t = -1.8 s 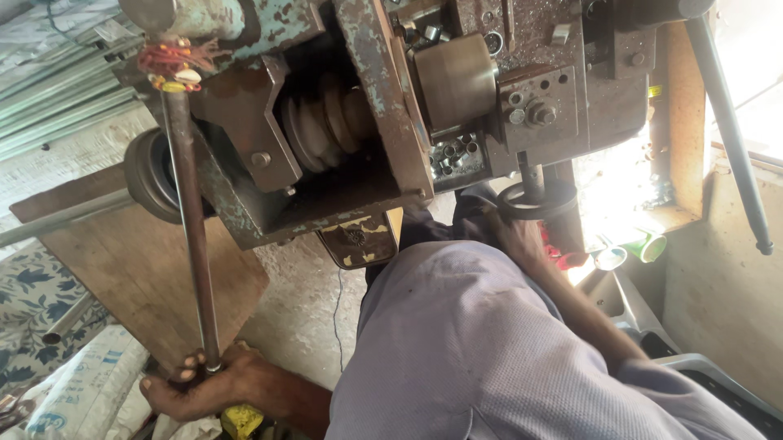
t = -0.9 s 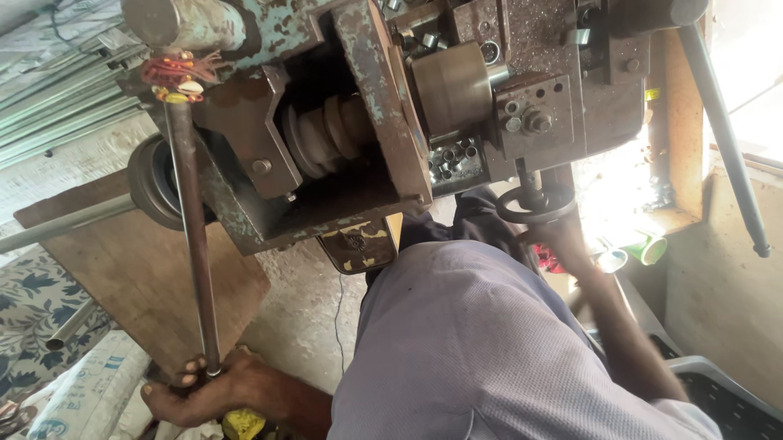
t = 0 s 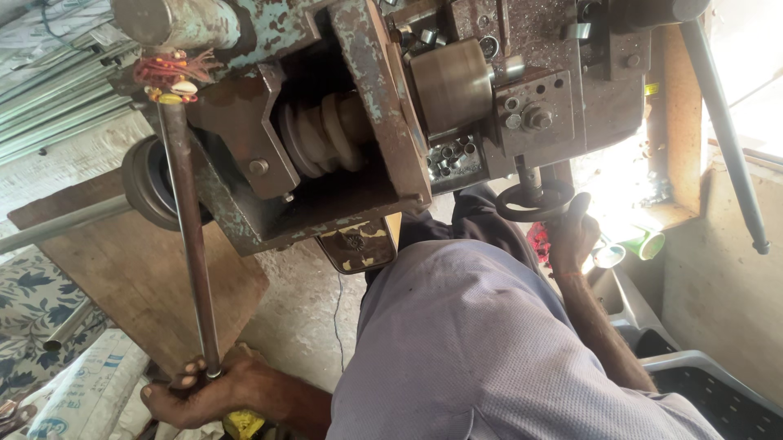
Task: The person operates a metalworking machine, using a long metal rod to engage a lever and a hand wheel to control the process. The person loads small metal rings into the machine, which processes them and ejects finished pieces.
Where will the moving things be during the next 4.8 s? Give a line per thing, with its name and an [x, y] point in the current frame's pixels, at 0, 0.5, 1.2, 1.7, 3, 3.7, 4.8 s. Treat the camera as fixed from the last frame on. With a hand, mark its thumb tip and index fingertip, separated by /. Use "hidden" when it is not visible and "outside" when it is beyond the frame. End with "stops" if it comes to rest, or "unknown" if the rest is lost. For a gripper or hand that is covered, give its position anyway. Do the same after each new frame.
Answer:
right hand: [590, 194]/[552, 219] [543, 200]/[542, 194] [514, 226]/[509, 217] [549, 205]/[531, 210] [518, 218]/[511, 201] [501, 215]/[503, 206] [530, 194]/[530, 192]

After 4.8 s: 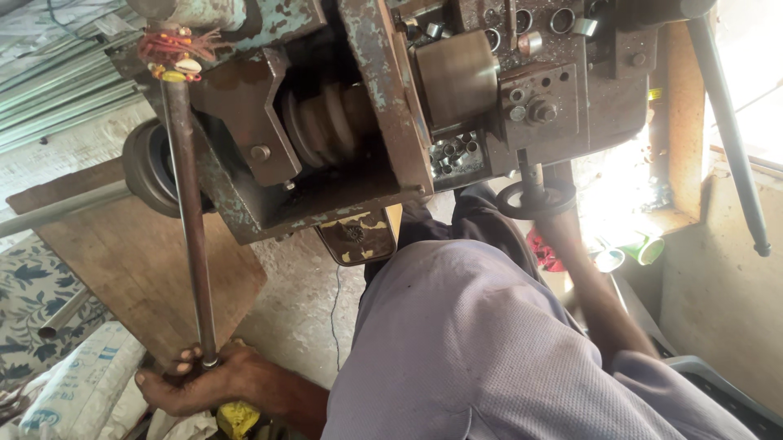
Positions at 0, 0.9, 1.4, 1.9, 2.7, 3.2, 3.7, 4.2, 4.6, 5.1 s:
left hand: [136, 379]/[170, 378] [133, 385]/[162, 379] [136, 385]/[166, 383] [137, 389]/[162, 383] [152, 380]/[173, 370] [131, 386]/[163, 380] [135, 385]/[167, 386] [140, 380]/[162, 373] [138, 373]/[166, 372] [135, 384]/[148, 375]
right hand: [528, 194]/[528, 193] [531, 221]/[529, 219] [567, 205]/[542, 216] [578, 195]/[546, 216] [523, 203]/[519, 201] [525, 199]/[518, 199] [577, 200]/[542, 225] [535, 209]/[527, 222] [520, 222]/[514, 206] [491, 213]/[497, 216]

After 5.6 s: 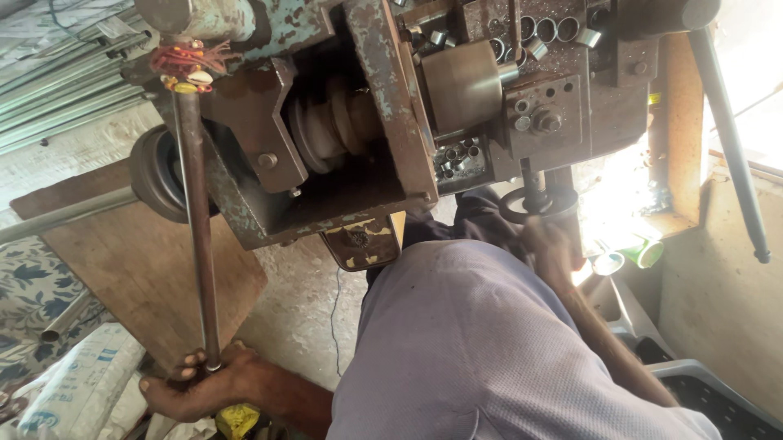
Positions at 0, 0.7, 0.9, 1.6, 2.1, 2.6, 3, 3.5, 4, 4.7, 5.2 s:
left hand: [143, 386]/[176, 383] [151, 383]/[177, 378] [147, 377]/[177, 375] [142, 387]/[173, 383] [141, 384]/[174, 379] [146, 386]/[174, 381] [149, 378]/[170, 372] [161, 375]/[180, 368] [144, 385]/[172, 380] stops
right hand: [531, 223]/[523, 230] [544, 213]/[544, 211] [515, 199]/[517, 199] [496, 220]/[504, 220] [524, 216]/[518, 221] [576, 198]/[562, 216] [502, 204]/[506, 200] [534, 218]/[531, 200] [544, 209]/[541, 206] [585, 199]/[554, 221] [525, 199]/[529, 201]

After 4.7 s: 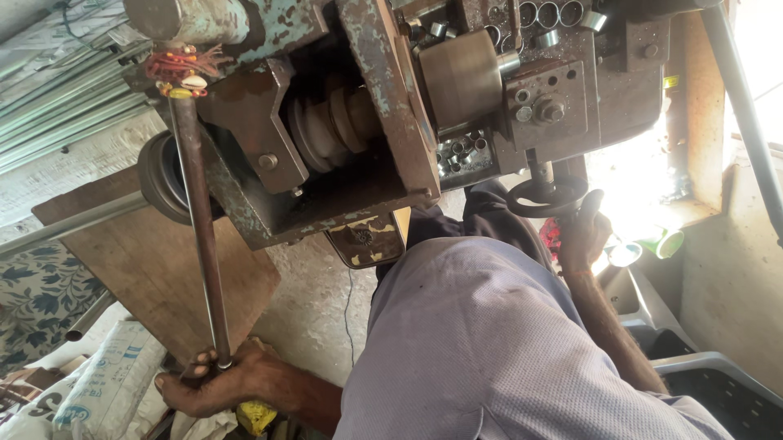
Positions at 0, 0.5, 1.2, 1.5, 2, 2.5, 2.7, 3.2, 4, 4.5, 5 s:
right hand: [596, 191]/[564, 214] [534, 192]/[538, 194] [530, 219]/[526, 212] [535, 214]/[532, 199] [581, 197]/[560, 217] [519, 214]/[518, 216] [554, 207]/[556, 196] [556, 210]/[550, 187] [550, 212]/[555, 215] [601, 192]/[569, 210] [554, 218]/[551, 218]

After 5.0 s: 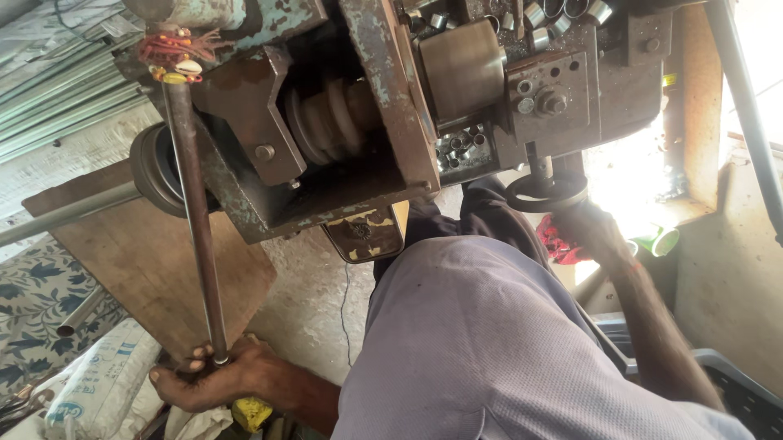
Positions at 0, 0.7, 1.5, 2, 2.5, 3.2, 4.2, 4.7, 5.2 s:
left hand: [153, 377]/[183, 375] [152, 384]/[184, 380] [155, 380]/[184, 376] [155, 373]/[176, 369] [170, 374]/[192, 367] [152, 379]/[185, 376] [153, 378]/[181, 375] [167, 375]/[190, 372] [153, 383]/[182, 377]
right hand: [553, 218]/[550, 218] [549, 211]/[546, 201] [603, 189]/[565, 210] [525, 193]/[526, 187] [536, 197]/[538, 184] [523, 228]/[529, 218] [551, 207]/[551, 196] [542, 195]/[542, 177] [515, 210]/[517, 199]

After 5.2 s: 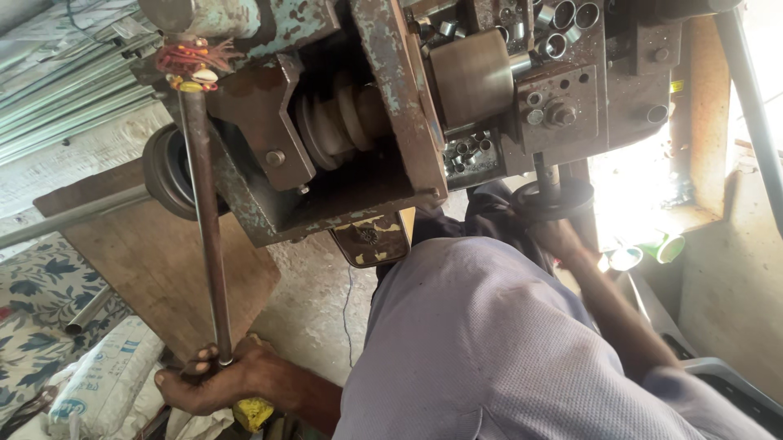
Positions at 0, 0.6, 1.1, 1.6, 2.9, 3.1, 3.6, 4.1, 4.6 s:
left hand: [158, 382]/[186, 375] [163, 380]/[190, 378] [160, 378]/[182, 372] [178, 374]/[197, 366] [163, 379]/[190, 377] stops
right hand: [520, 211]/[521, 200] [604, 193]/[579, 211] [542, 197]/[541, 189] [547, 198]/[548, 192] [602, 194]/[574, 211] [537, 210]/[533, 218] [524, 219]/[522, 217] [544, 220]/[543, 213] [562, 204]/[547, 213]

